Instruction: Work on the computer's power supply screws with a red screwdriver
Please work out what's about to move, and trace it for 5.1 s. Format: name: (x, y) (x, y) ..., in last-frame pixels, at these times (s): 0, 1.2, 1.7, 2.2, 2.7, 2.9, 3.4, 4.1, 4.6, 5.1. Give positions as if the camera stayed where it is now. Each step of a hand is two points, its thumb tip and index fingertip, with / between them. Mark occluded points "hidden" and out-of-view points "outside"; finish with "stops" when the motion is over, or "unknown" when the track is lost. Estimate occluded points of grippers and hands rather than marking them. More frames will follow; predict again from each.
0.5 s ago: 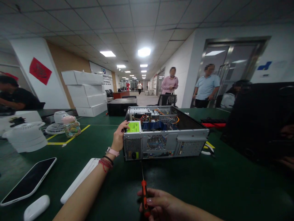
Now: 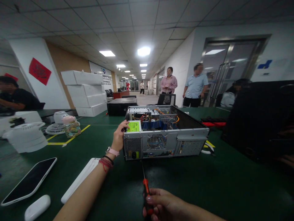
right hand: (147, 198)/(146, 196) (149, 202)/(143, 193) (150, 205)/(141, 192) (149, 191)/(148, 193) (148, 195)/(145, 191) (148, 196)/(143, 191) (149, 198)/(142, 191) (149, 200)/(142, 191) (148, 199)/(144, 193) (147, 196)/(144, 191)

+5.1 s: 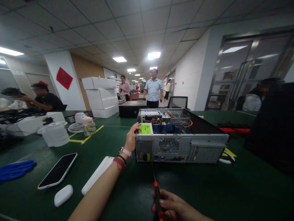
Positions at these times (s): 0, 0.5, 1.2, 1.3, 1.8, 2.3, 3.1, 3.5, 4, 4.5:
red and black screwdriver: (157, 190) (158, 190) (157, 190) (157, 191) (157, 191) (158, 190) (157, 192) (158, 191) (153, 192) (140, 179)
right hand: (159, 201)/(155, 195) (160, 198)/(155, 195) (160, 203)/(155, 195) (161, 203)/(154, 194) (161, 202)/(153, 194) (160, 199)/(157, 195) (161, 198)/(153, 195) (161, 195)/(155, 195) (156, 210)/(148, 200) (141, 189)/(136, 184)

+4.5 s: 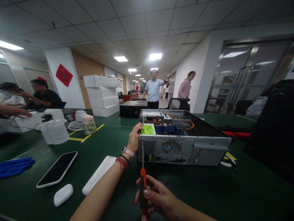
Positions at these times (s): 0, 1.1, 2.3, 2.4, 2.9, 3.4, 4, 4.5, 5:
red and black screwdriver: (143, 180) (142, 177) (142, 176) (142, 175) (145, 174) (143, 173) (146, 175) (147, 173) (147, 172)
right hand: (144, 191)/(138, 185) (143, 189)/(137, 183) (143, 187)/(137, 182) (143, 187)/(137, 182) (145, 185)/(138, 186) (147, 192)/(137, 186) (144, 191)/(141, 190) stops

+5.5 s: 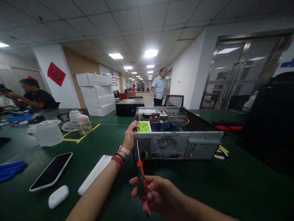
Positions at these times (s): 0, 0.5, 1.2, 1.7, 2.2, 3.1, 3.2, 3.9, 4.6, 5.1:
right hand: (149, 188)/(132, 183) (144, 188)/(137, 184) (148, 180)/(131, 179) (144, 185)/(132, 179) (141, 186)/(135, 187) (144, 194)/(130, 186) (142, 195)/(130, 185) (139, 195)/(134, 187) (144, 196)/(130, 183) (141, 198)/(132, 185)

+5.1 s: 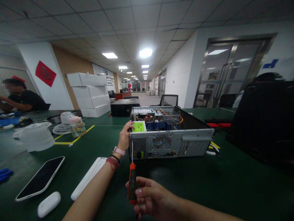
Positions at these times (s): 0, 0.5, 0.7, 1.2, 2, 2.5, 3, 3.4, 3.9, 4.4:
red and black screwdriver: (133, 173) (133, 173) (134, 173) (135, 172) (135, 173) (133, 172) (137, 172) (135, 172) (143, 171) (141, 170)
right hand: (137, 198)/(128, 185) (137, 198)/(128, 185) (137, 194)/(129, 186) (138, 191)/(134, 181) (136, 191)/(137, 184) (138, 186)/(130, 182) (138, 183)/(135, 181) (137, 184)/(129, 180) (138, 182)/(136, 178) (140, 173)/(132, 177)

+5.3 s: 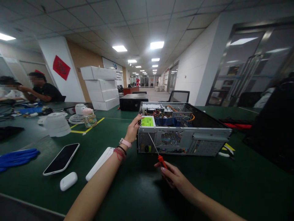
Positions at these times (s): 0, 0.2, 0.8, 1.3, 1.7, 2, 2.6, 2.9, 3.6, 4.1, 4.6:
red and black screwdriver: (161, 160) (159, 164) (143, 174) (143, 174) (143, 174) (143, 173) stops
right hand: (160, 166)/(155, 166) (161, 172)/(157, 166) (150, 184)/(146, 175) (150, 183)/(146, 176) (149, 183)/(146, 176) (149, 183)/(146, 175) (150, 183)/(146, 174) (150, 182)/(146, 175) (149, 182)/(146, 174) (149, 183)/(145, 174) (151, 183)/(143, 172)

